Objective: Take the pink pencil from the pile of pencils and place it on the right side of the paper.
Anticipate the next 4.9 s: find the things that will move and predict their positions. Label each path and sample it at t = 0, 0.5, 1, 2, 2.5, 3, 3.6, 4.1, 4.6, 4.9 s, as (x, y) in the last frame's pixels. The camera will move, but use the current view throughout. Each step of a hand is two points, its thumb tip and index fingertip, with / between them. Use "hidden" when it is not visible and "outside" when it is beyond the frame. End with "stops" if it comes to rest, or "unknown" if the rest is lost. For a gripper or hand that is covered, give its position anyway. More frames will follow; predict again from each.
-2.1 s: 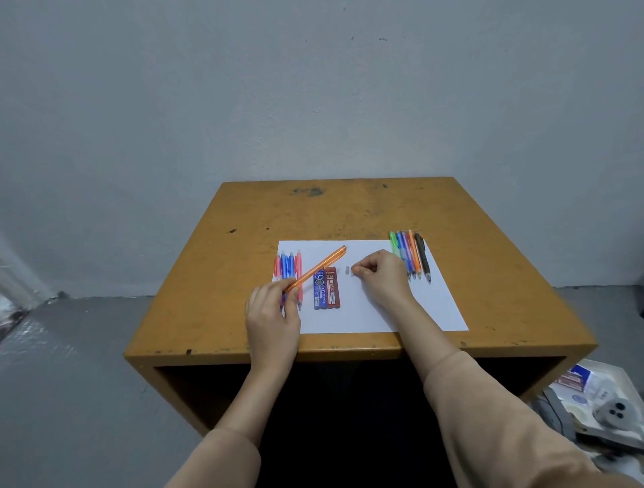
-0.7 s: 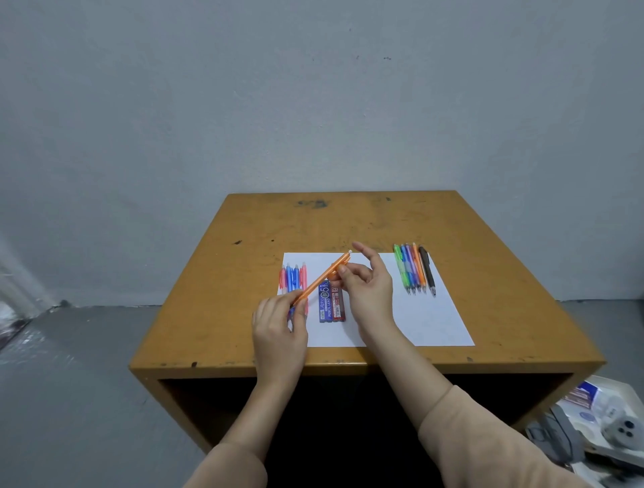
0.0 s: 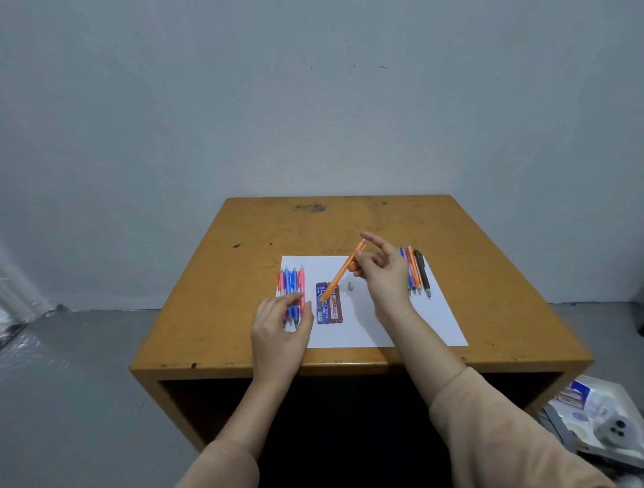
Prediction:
orange mechanical pencil: (343, 270) (363, 302) (362, 304) (360, 313) stops
blue lead refill case: (323, 304) (323, 304) (323, 304) (323, 304) (323, 304) (321, 299) (321, 301) (337, 289) (343, 295) (336, 296)
left hand: (312, 308)/(299, 294) (284, 294)/(274, 281) (266, 294)/(251, 279) (273, 298)/(252, 279) (273, 296)/(252, 279) (273, 296)/(251, 279) (274, 297)/(252, 280) (293, 292)/(280, 279) (330, 316)/(319, 306) (324, 316)/(316, 298)
right hand: (357, 252)/(361, 234) (362, 272)/(362, 259) (360, 276)/(357, 270) (344, 269)/(340, 259) (312, 311)/(314, 275) (310, 315)/(310, 270) (312, 315)/(311, 276) (338, 286)/(341, 268) (345, 292)/(353, 276) (347, 290)/(349, 274)

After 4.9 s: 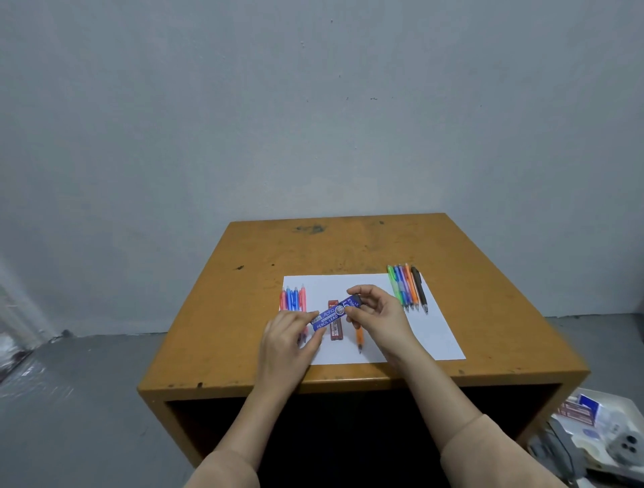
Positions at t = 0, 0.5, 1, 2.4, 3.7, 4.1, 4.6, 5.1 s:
blue lead refill case: (335, 313) (333, 309) (331, 310) (353, 292) (338, 303) stops
left hand: (324, 333)/(316, 316) (317, 324)/(313, 307) (315, 326)/(311, 309) (317, 306)/(321, 298) (293, 301)/(333, 318) (292, 300)/(331, 316) (287, 300)/(326, 313) (288, 300)/(326, 313)
right hand: (346, 307)/(347, 292) (359, 301)/(349, 288) (364, 297)/(348, 288) (350, 296)/(334, 266) (349, 307)/(333, 285) (357, 309)/(334, 290) (355, 306)/(339, 277) (359, 307)/(336, 289)

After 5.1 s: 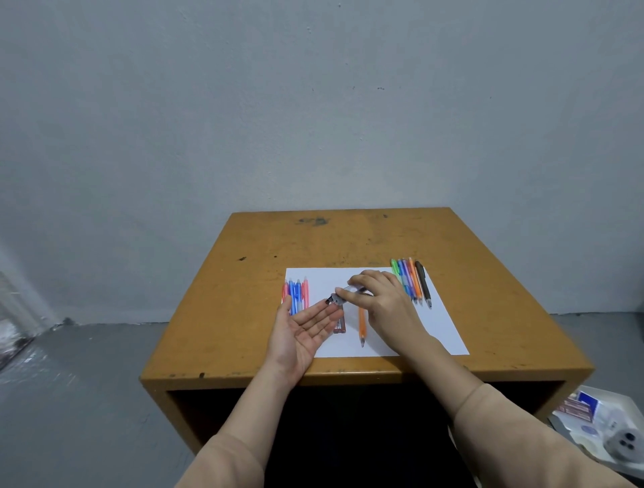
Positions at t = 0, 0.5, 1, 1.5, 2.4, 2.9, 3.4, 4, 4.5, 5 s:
blue lead refill case: (346, 296) (346, 295) (349, 297) (357, 297) (372, 283) (364, 275) (361, 277) (357, 275) (324, 292) (322, 307)
thin pencil lead: hidden hidden hidden (339, 307) (305, 299) (295, 304) (286, 300) stops
left hand: (291, 292)/(329, 306) (294, 293)/(330, 305) (336, 314)/(336, 310) (332, 313)/(335, 310) (294, 308)/(293, 299) (284, 310)/(284, 301) (276, 308)/(276, 299) stops
right hand: (363, 300)/(340, 282) (362, 305)/(340, 277) (364, 309)/(345, 285) (375, 307)/(353, 285) (378, 294)/(369, 265) (360, 286)/(370, 246) (354, 286)/(364, 249) (355, 271)/(360, 248) (323, 282)/(318, 263) (318, 295)/(317, 275)

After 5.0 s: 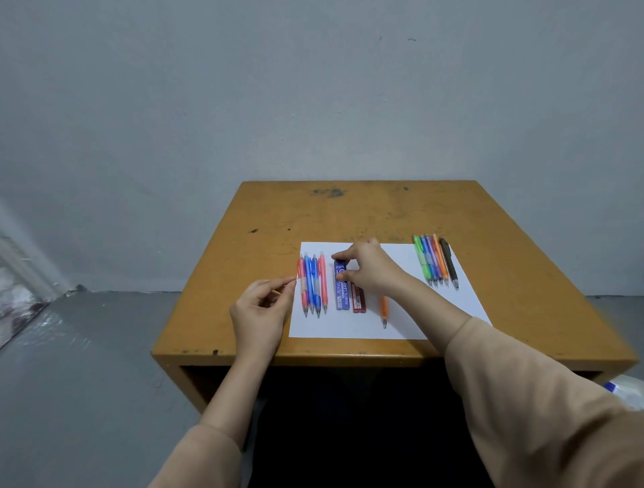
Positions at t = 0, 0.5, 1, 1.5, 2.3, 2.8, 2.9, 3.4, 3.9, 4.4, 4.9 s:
orange mechanical pencil: (383, 303) (383, 303) (383, 303) (383, 303) (394, 296) (408, 279) (407, 278) (396, 290) (389, 293) (384, 294) (379, 295)
thin pencil lead: (302, 277) (301, 276) (303, 277) (302, 278) (304, 280) (305, 280) (305, 280) (314, 284) (323, 290) stops
left hand: (292, 284)/(292, 276) (293, 285)/(292, 275) (293, 284)/(292, 276) (293, 285)/(292, 276) (295, 286)/(296, 278) (295, 287)/(295, 278) (295, 287)/(295, 278) (303, 291)/(303, 281) (309, 298)/(311, 286) stops
right hand: (336, 272)/(334, 251) (340, 271)/(338, 254) (340, 274)/(339, 257) (367, 256)/(362, 243) (382, 277)/(397, 263) (393, 271)/(397, 254) (390, 270)/(392, 255) (363, 278)/(352, 267) (357, 287)/(339, 280) (358, 290)/(335, 285) (354, 289)/(332, 285)

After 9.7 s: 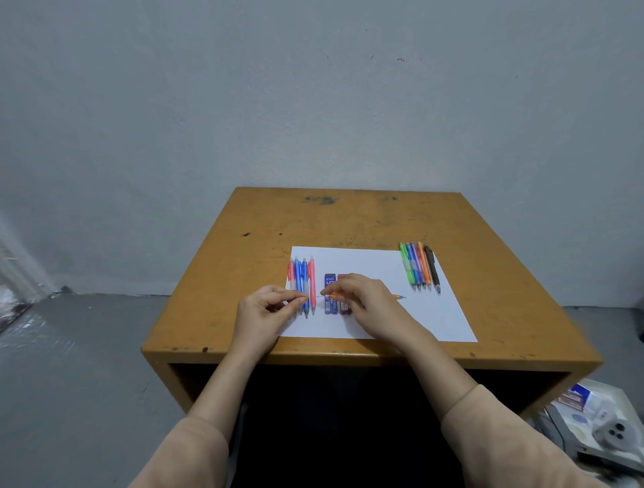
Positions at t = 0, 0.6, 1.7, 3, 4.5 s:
orange mechanical pencil: (365, 297) (353, 301) (347, 297) (318, 276) (313, 282)
left hand: (302, 301)/(304, 290) (298, 296)/(294, 279) (297, 295)/(293, 274) (304, 298)/(301, 278) (301, 298)/(299, 285)
right hand: (342, 295)/(321, 290) (325, 293)/(311, 281) (319, 283)/(310, 274) (333, 254)/(338, 243) (365, 273)/(365, 273)

